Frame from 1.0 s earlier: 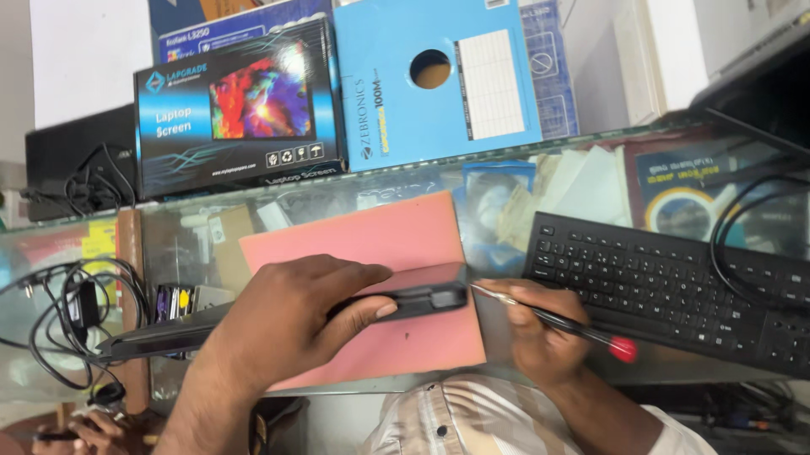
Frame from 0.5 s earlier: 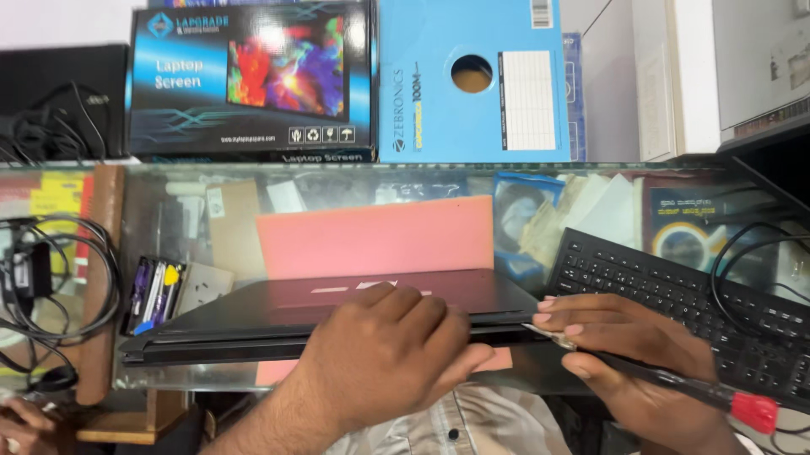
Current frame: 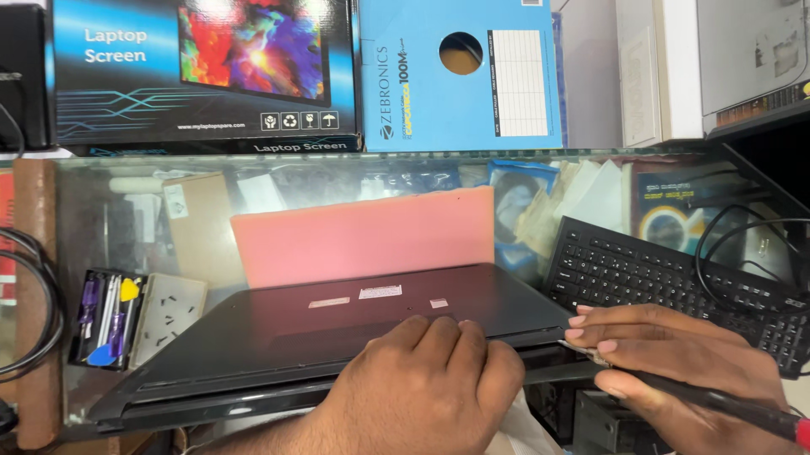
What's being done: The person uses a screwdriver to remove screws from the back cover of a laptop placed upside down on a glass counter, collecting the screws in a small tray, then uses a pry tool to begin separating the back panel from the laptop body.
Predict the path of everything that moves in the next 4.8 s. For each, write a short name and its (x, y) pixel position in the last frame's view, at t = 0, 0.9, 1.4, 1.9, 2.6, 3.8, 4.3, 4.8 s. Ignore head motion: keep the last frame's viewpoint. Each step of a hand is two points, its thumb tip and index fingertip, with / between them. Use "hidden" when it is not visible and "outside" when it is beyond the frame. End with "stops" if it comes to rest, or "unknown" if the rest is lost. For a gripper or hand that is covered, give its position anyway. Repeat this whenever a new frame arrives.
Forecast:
black laptop: (344, 344) (343, 339) (346, 342) (352, 348) (344, 352) (330, 353) (340, 356) (331, 365)
black pry tool with red cap: (690, 392) (699, 359) (672, 380) (657, 377) (624, 403) (556, 431) (512, 438) (462, 436)
left hand: (479, 386)/(471, 361) (482, 371)/(475, 348) (492, 356)/(476, 351) (511, 378)/(476, 361) (477, 398)/(432, 364) (368, 411)/(334, 374) (368, 414)/(336, 377) (347, 425)/(316, 386)
right hand: (601, 384)/(595, 351) (596, 357)/(597, 328) (572, 367)/(579, 331) (562, 371)/(567, 338) (524, 391)/(526, 354) (473, 407)/(473, 377) (436, 413)/(438, 377) (391, 418)/(391, 378)

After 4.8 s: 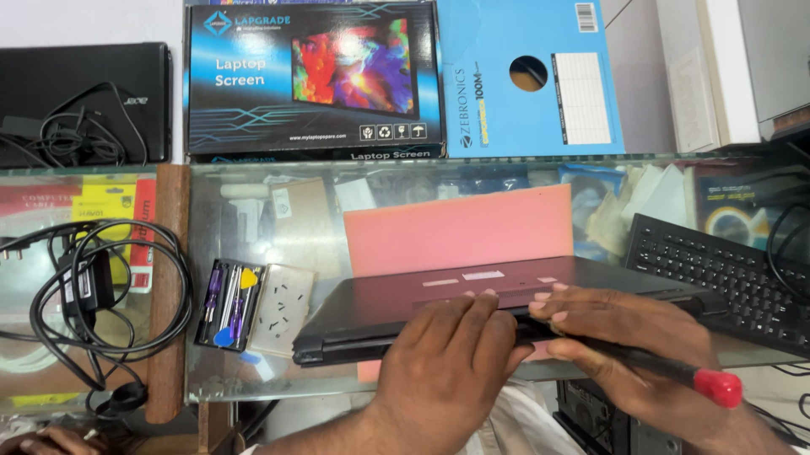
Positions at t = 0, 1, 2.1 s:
black laptop: (504, 306) (463, 311) (402, 324)
black pry tool with red cap: (633, 358) (561, 370) (448, 388)
left hand: (522, 355)/(493, 322) (430, 377)/(376, 347) (406, 382)/(323, 333)
right hand: (557, 351)/(554, 318) (490, 364)/(489, 332) (408, 374)/(409, 346)

